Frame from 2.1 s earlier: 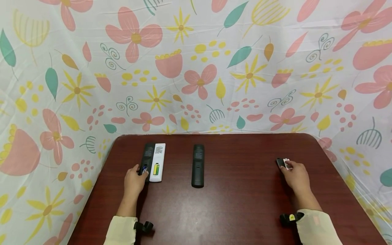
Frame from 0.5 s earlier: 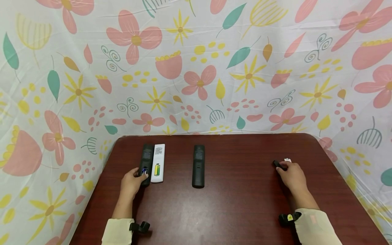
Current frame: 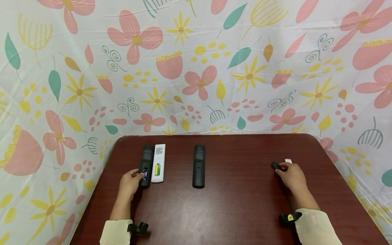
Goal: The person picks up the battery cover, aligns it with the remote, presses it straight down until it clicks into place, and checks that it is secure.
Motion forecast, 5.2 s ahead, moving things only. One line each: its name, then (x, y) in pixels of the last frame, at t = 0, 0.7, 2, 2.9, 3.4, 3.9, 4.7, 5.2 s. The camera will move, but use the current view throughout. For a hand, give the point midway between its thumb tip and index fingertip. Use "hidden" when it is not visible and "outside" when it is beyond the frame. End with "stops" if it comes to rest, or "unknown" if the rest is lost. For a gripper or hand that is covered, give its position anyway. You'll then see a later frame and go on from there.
black remote control: (146, 165) (146, 166) (147, 160) (159, 157) (165, 157) (172, 158) (184, 157) (189, 156)
black battery cover: (277, 166) (275, 167) (270, 163) (260, 163) (253, 163) (246, 163) (235, 163) (230, 162)
left hand: (147, 171) (146, 173) (150, 166) (163, 164) (169, 164) (175, 164) (186, 163) (192, 162)
right hand: (285, 168) (284, 168) (278, 165) (269, 163) (261, 163) (254, 164) (243, 162) (238, 161)

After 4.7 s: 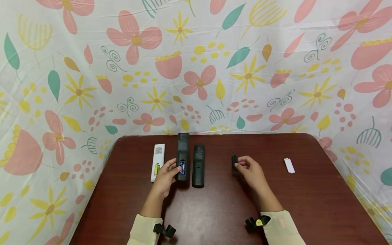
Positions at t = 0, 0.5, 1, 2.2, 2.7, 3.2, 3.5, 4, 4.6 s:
black remote control: (183, 157) (189, 155) (194, 154) (201, 155) (204, 155) stops
black battery cover: (235, 163) (230, 162) (225, 161) (211, 161) (207, 164) (204, 166) stops
left hand: (186, 163) (192, 161) (197, 161) (204, 166) stops
right hand: (243, 162) (237, 160) (232, 158) (218, 158) (215, 161) (213, 162) stops

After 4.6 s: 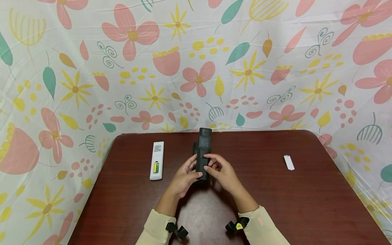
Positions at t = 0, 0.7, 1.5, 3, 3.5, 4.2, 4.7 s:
right hand: (211, 162) (217, 155) (215, 157) (214, 158) (214, 158) (214, 157) (217, 156)

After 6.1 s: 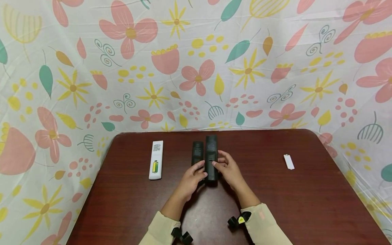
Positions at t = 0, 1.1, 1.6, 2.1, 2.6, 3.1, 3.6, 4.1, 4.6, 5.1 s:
left hand: (212, 166) (216, 169) (217, 170) (219, 171) (220, 172) (222, 173) (222, 173) (222, 173) (221, 173) (218, 170)
right hand: (222, 155) (223, 158) (223, 159) (222, 160) (223, 161) (223, 162) (223, 163) (223, 163) (224, 163) (226, 159)

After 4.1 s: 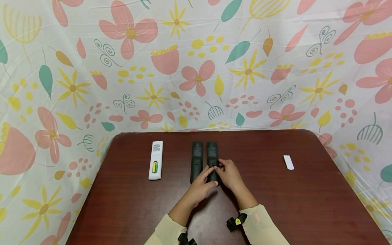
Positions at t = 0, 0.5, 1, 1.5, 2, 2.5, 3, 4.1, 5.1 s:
left hand: (222, 173) (221, 173) (217, 170) (214, 166) (204, 161) (194, 158) (182, 157) (162, 161) (158, 165)
right hand: (223, 163) (224, 163) (226, 159) (226, 158) (230, 155) (239, 154) (249, 155) (276, 157) (297, 160)

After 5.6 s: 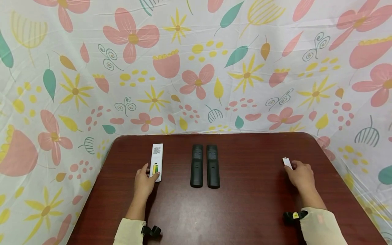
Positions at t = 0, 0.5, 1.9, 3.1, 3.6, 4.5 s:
white battery cover: (287, 163) (287, 162) (285, 163) (278, 161) (274, 161) (270, 161)
right hand: (297, 164) (298, 165) (295, 165) (286, 163) (282, 163) (276, 163)

